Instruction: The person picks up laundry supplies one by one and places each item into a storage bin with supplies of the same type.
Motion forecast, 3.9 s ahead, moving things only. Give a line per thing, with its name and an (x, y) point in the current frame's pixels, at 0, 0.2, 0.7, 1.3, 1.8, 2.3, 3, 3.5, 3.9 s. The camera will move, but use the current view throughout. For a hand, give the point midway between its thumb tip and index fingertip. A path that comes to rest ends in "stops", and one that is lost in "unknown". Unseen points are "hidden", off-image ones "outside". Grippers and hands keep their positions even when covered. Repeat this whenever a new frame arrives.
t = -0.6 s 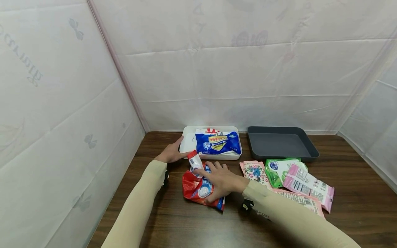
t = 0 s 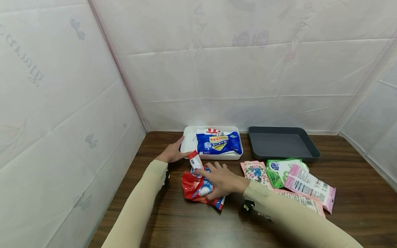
red and blue detergent bag: (201, 187) (201, 187) (201, 185) (202, 186) (203, 185) (205, 183) (209, 177) (210, 170) (210, 165)
right hand: (194, 185) (194, 186) (194, 184) (195, 185) (196, 185) (198, 183) (202, 176) (204, 171) (203, 166)

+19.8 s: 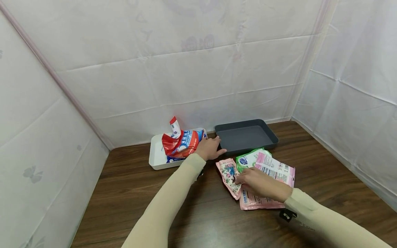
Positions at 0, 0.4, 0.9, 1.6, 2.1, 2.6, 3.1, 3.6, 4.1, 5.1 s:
pink floral pouch: (231, 177) (233, 178) (234, 178) (233, 178) (234, 176) (234, 175) (236, 177) (239, 178) (242, 179) (248, 177)
right hand: (234, 186) (238, 187) (238, 187) (240, 186) (241, 185) (243, 183) (246, 182) (248, 181) (251, 180) (258, 176)

